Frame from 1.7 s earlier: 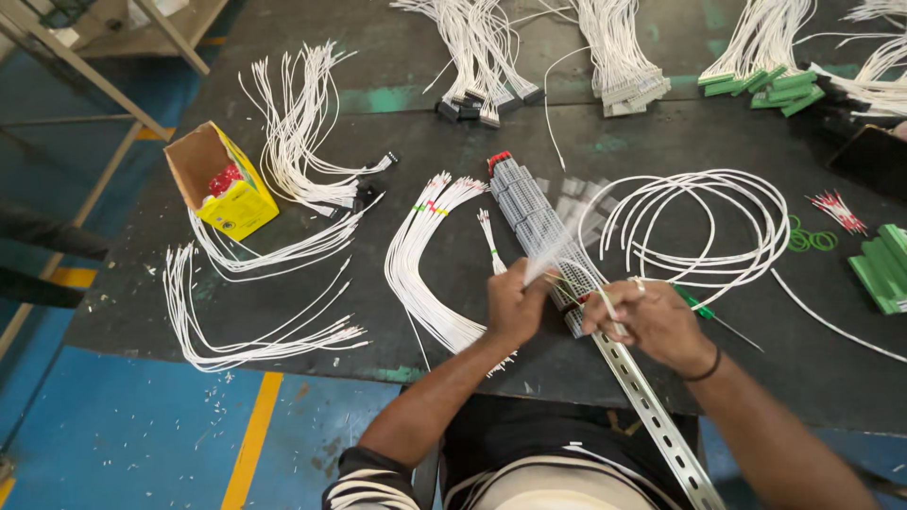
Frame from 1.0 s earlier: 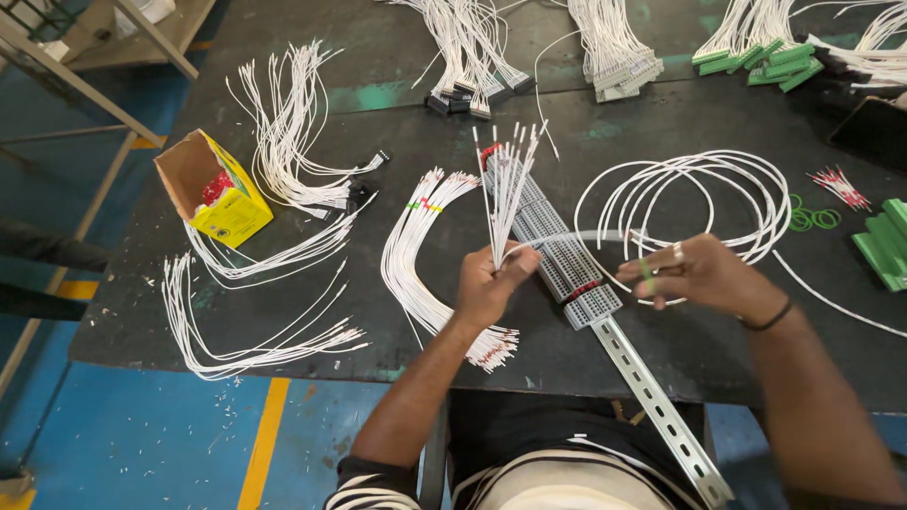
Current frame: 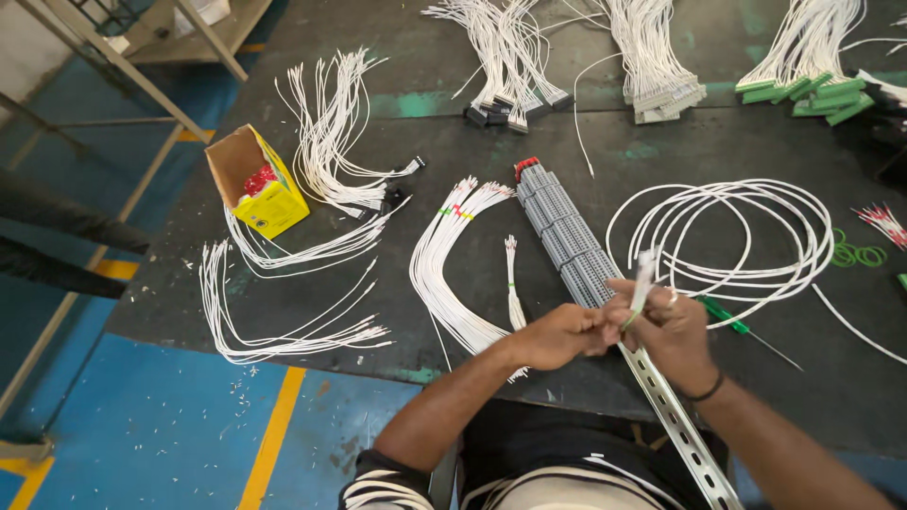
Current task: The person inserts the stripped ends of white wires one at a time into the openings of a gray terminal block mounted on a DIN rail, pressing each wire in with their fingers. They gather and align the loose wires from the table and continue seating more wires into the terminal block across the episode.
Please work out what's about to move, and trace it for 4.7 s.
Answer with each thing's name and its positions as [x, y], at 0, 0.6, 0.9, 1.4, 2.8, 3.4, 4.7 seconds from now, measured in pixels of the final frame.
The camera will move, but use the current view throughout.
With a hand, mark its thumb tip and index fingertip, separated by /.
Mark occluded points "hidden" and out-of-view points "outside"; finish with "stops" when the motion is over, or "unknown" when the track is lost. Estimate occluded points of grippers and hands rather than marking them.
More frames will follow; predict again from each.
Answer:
white wire bundle with green band: [602, 326] [564, 319] [563, 307] [511, 319] [555, 324] [548, 348] [589, 348]
green rubber band: [629, 320] [590, 339] [581, 330] [601, 325] [575, 353] [610, 360] [585, 348]
left hand: [618, 339]/[624, 343] [609, 325]/[607, 313] [581, 301]/[584, 310] [557, 307]/[553, 314] [574, 324]/[580, 317] [581, 356]/[576, 354] [602, 355]/[604, 333]
right hand: [615, 312]/[610, 284] [594, 390]/[577, 369] [608, 356]/[592, 343] [621, 351]/[594, 306] [594, 382]/[586, 372] [611, 440]/[588, 353] [630, 338]/[623, 339]

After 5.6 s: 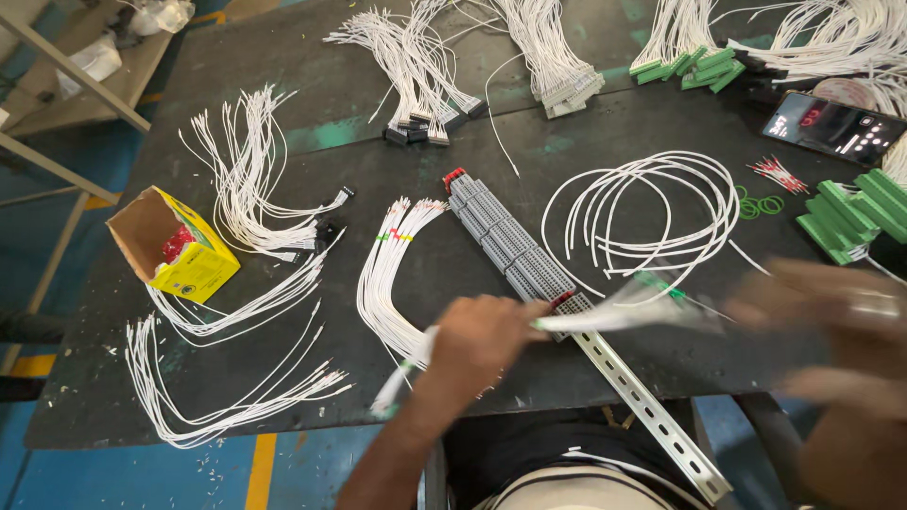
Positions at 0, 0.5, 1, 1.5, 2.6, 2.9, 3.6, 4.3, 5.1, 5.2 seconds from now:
white wire bundle with green band: [524, 326] [558, 287] [606, 362] outside hidden hidden hidden hidden hidden hidden
green rubber band: [537, 324] [566, 344] [596, 365] hidden hidden hidden hidden hidden hidden hidden
left hand: [536, 334]/[538, 306] [526, 304]/[542, 304] [528, 391]/[518, 325] [462, 349]/[469, 314] [409, 367]/[405, 341] [410, 366]/[408, 346] [427, 365]/[422, 344] [426, 367]/[420, 348] [392, 316]/[384, 303] [385, 271]/[378, 265]
right hand: [744, 382]/[719, 323] [644, 309]/[616, 290] [731, 359]/[697, 336] outside [878, 165]/[884, 152] [817, 123]/[842, 85] [830, 126]/[877, 82] [816, 131]/[805, 114] [725, 185]/[729, 173] [657, 231]/[659, 223]

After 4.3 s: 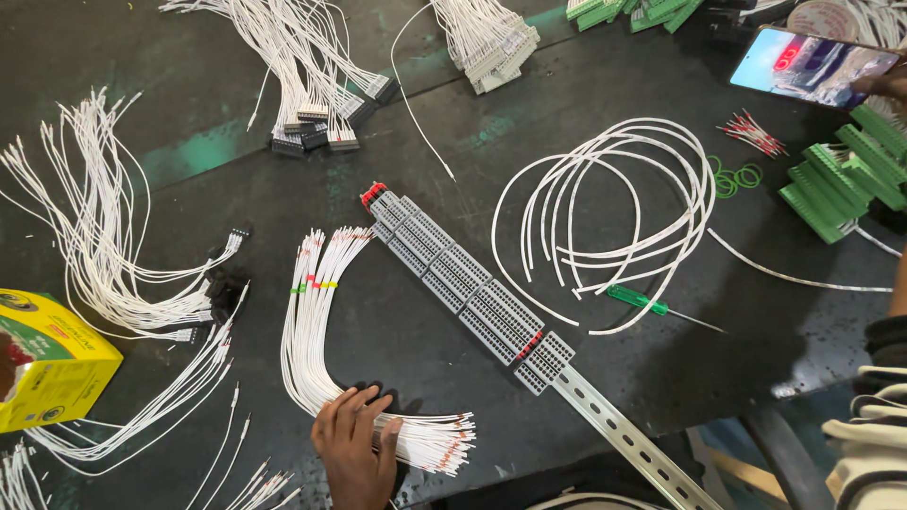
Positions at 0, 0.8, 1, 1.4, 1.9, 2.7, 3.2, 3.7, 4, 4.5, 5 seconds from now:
white wire bundle with yellow band: [323, 354] [323, 354] [323, 354] [351, 365] [516, 309] [419, 382] [414, 375] [414, 368] [411, 365] stops
coiled white sleeve tubing: [607, 221] [607, 221] [607, 221] [607, 221] [607, 221] [607, 221] [607, 221] [612, 210] [623, 216] [629, 221] [624, 213]
left hand: [396, 420]/[385, 398] [343, 381]/[329, 368] [322, 325]/[312, 319] [350, 261]/[342, 260] [481, 313]/[460, 282] [526, 361]/[511, 350] [520, 323]/[522, 310] [508, 319]/[505, 304] [495, 311]/[493, 297] [474, 302]/[477, 292] [479, 299]/[484, 299]
right hand: [793, 73]/[778, 51] [699, 155]/[702, 139] [631, 225]/[632, 213] [556, 315]/[551, 303] [417, 424]/[393, 366] [590, 354]/[549, 314] [545, 248]/[538, 237] [547, 295]/[531, 280] [570, 250]/[558, 232] [532, 273]/[516, 262] [533, 285]/[520, 278]

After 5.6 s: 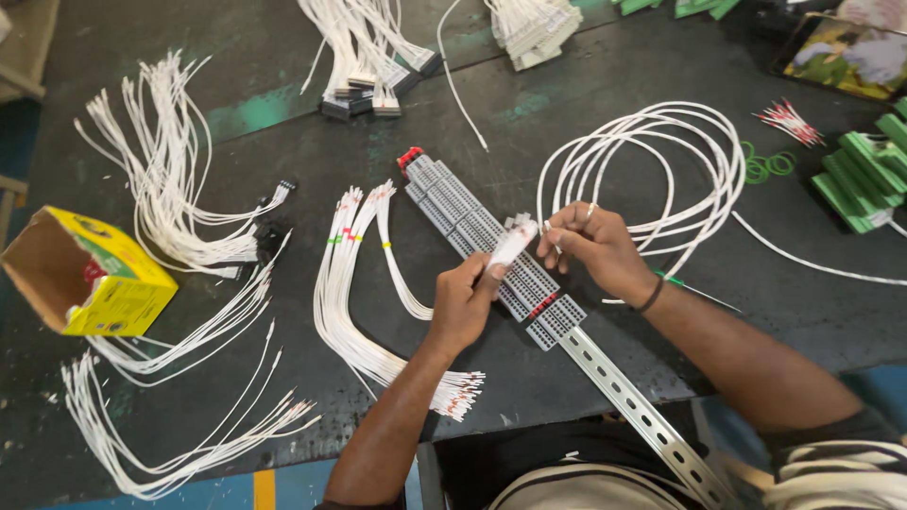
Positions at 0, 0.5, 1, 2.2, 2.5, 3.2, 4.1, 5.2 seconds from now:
left hand: [500, 267]/[505, 267] [506, 268]/[501, 282] [512, 270]/[509, 281] [516, 270]/[512, 279] [515, 270]/[511, 277] [518, 277]/[516, 273] [510, 267]/[504, 274] [513, 270]/[500, 279]
right hand: [553, 233]/[548, 235] [569, 223]/[566, 221] [573, 228]/[568, 225] [566, 240]/[558, 234] [544, 266]/[539, 261] [543, 255]/[540, 256] [584, 225]/[569, 212] [578, 227]/[573, 216]

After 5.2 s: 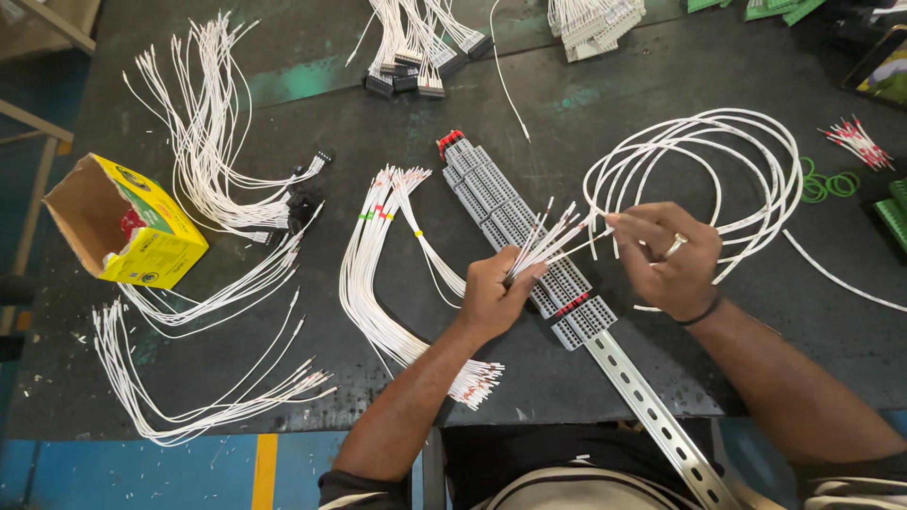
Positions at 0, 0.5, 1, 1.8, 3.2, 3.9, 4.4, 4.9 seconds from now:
left hand: [541, 267]/[526, 275] [536, 265]/[530, 267] [532, 263]/[540, 258] [536, 263]/[530, 270] [538, 263]/[533, 272] [536, 260]/[533, 266] [539, 263]/[533, 272] [540, 262]/[532, 275]
right hand: [615, 231]/[612, 218] [590, 259]/[594, 251] [612, 262]/[580, 248] [621, 235]/[619, 229] [618, 239]/[602, 212] [628, 221]/[624, 214] stops

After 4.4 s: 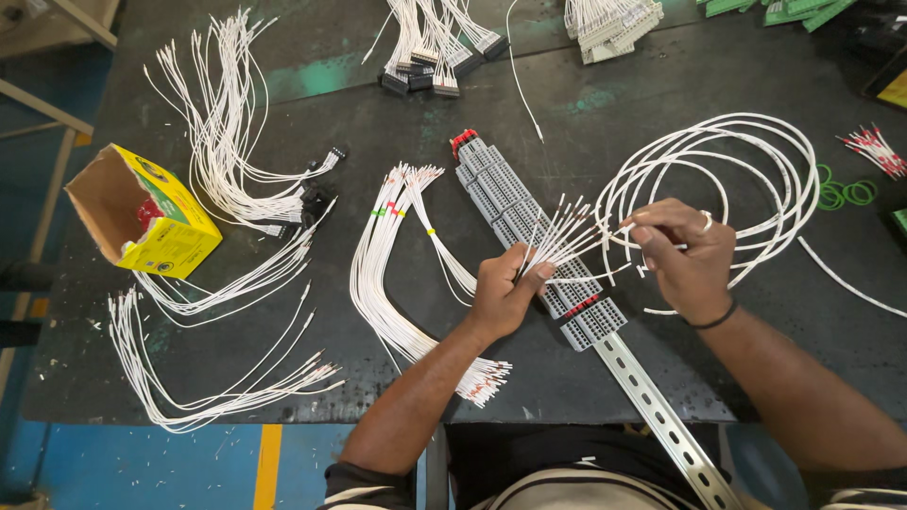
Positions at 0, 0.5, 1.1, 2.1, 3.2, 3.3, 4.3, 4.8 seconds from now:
right hand: [639, 229]/[637, 221] [641, 224]/[642, 219] [612, 252]/[614, 244] [593, 282]/[587, 271] [619, 239]/[609, 232] [623, 241]/[616, 242] [639, 230]/[634, 223] [629, 239]/[623, 236]

